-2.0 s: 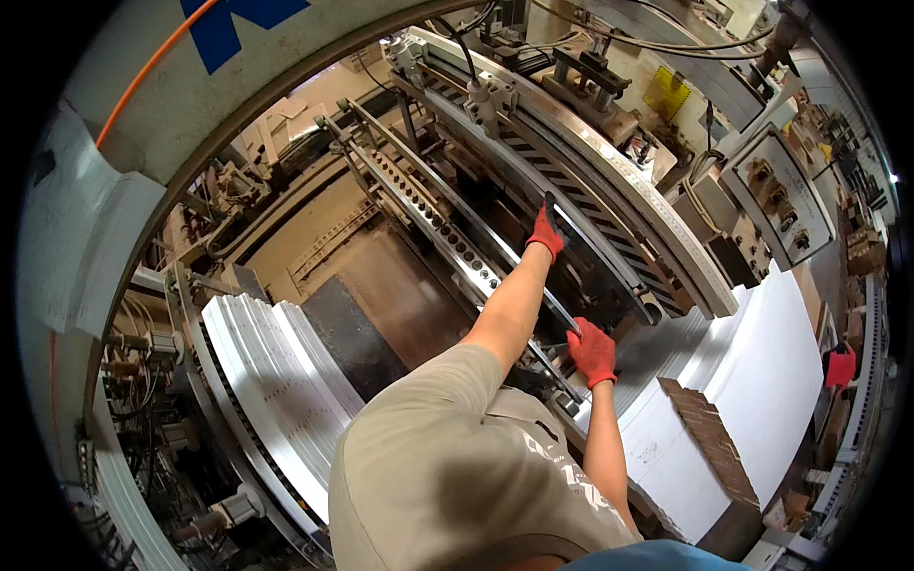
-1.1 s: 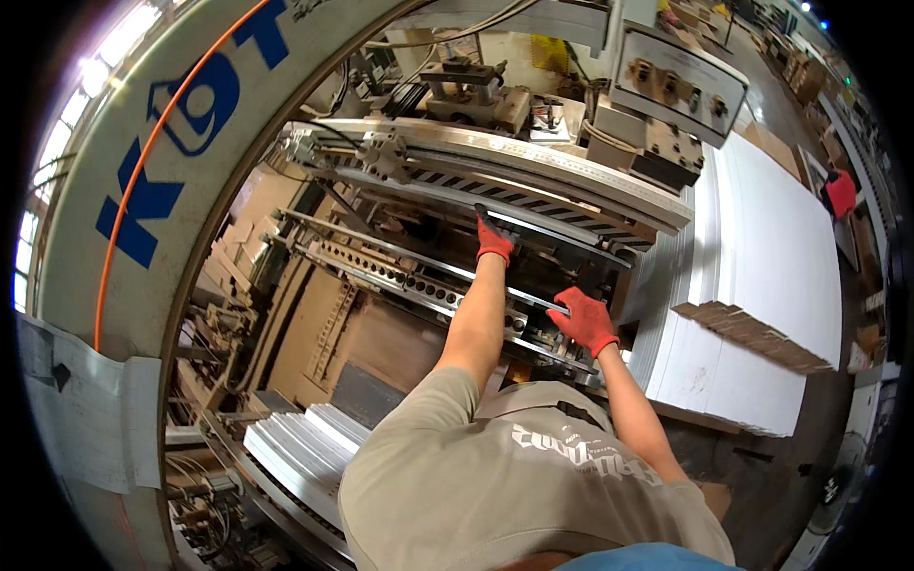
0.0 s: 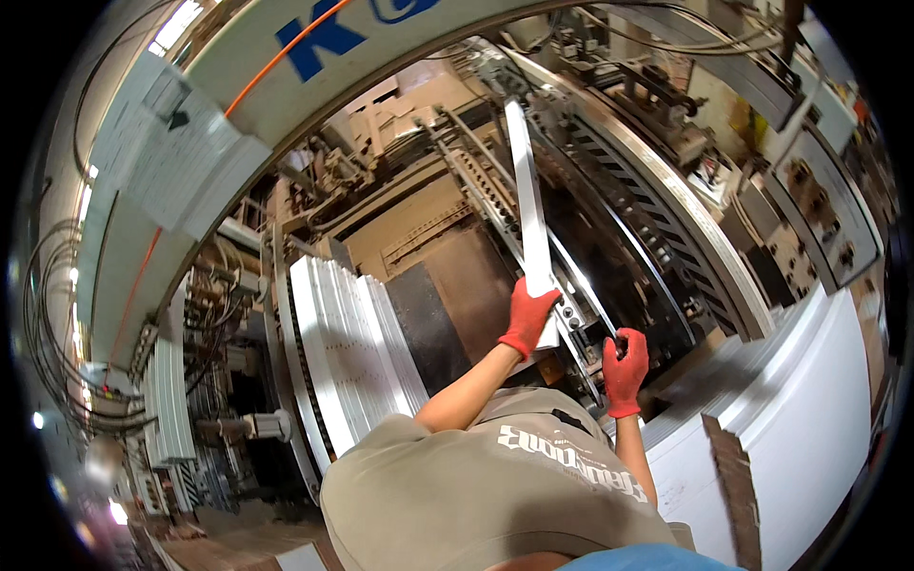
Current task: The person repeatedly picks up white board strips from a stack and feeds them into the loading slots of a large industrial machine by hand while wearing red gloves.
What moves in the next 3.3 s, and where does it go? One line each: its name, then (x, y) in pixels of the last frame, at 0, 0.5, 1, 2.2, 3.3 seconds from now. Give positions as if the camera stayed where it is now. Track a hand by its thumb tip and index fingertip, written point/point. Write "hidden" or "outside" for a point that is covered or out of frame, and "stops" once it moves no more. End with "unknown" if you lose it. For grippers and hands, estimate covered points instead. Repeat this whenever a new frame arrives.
long white board strip: (531, 221) (396, 291) (375, 355) hidden hidden
left hand: (557, 292)/(547, 281) (437, 367)/(411, 355) (413, 398)/(398, 396) (555, 281)/(550, 254) (579, 307)/(580, 289)
right hand: (610, 344)/(620, 336) (603, 331)/(612, 318) (620, 329)/(628, 321) (676, 397)/(684, 402) (641, 467)/(661, 478)

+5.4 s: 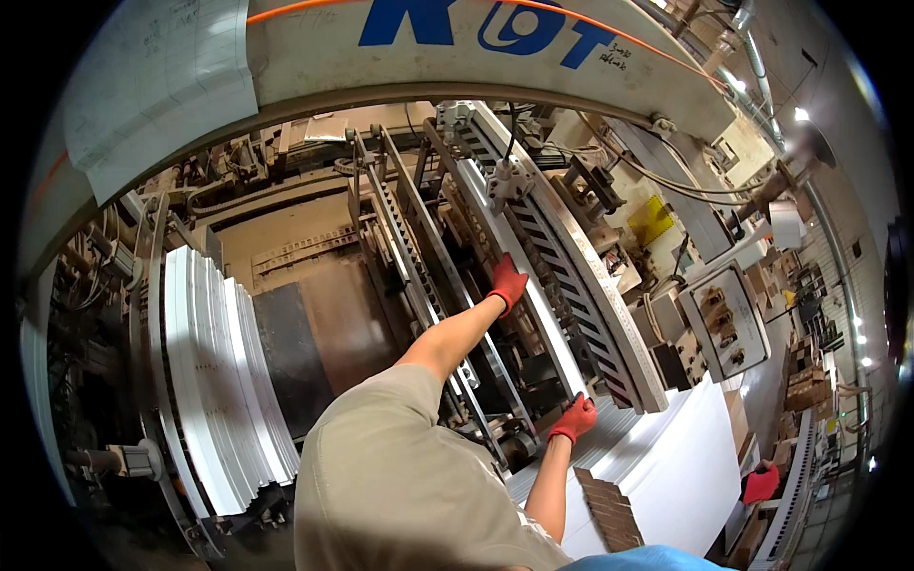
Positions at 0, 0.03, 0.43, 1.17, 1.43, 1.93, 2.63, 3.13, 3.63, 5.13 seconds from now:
long white board strip: (526, 278) (525, 278) (525, 266) (541, 287) (541, 287) (541, 287) (541, 287) (541, 287) (541, 287) (437, 288)
left hand: (524, 271)/(510, 254) (527, 273)/(513, 254) (521, 255)/(502, 232) (520, 277)/(528, 286) (514, 274)/(517, 282) (507, 273)/(505, 277) (519, 278)/(518, 291) (524, 274)/(530, 282) (520, 281)/(523, 294) (432, 366)/(425, 352)
right hand: (584, 394)/(578, 402) (585, 392)/(579, 400) (577, 375)/(579, 375) (505, 403)/(521, 388) (501, 398)/(510, 391) (501, 396)/(505, 392) (502, 399)/(511, 396) (502, 401)/(508, 395) (502, 399)/(509, 399) (507, 394)/(519, 387)

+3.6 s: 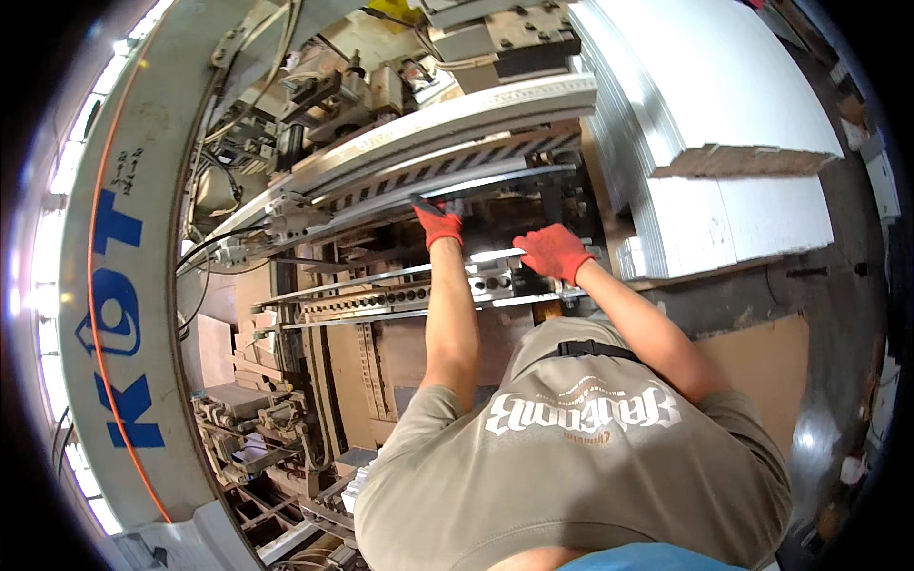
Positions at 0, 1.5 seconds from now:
long white board strip: (433, 186) (379, 322)
left hand: (411, 194)/(428, 190) (459, 341)/(447, 337)

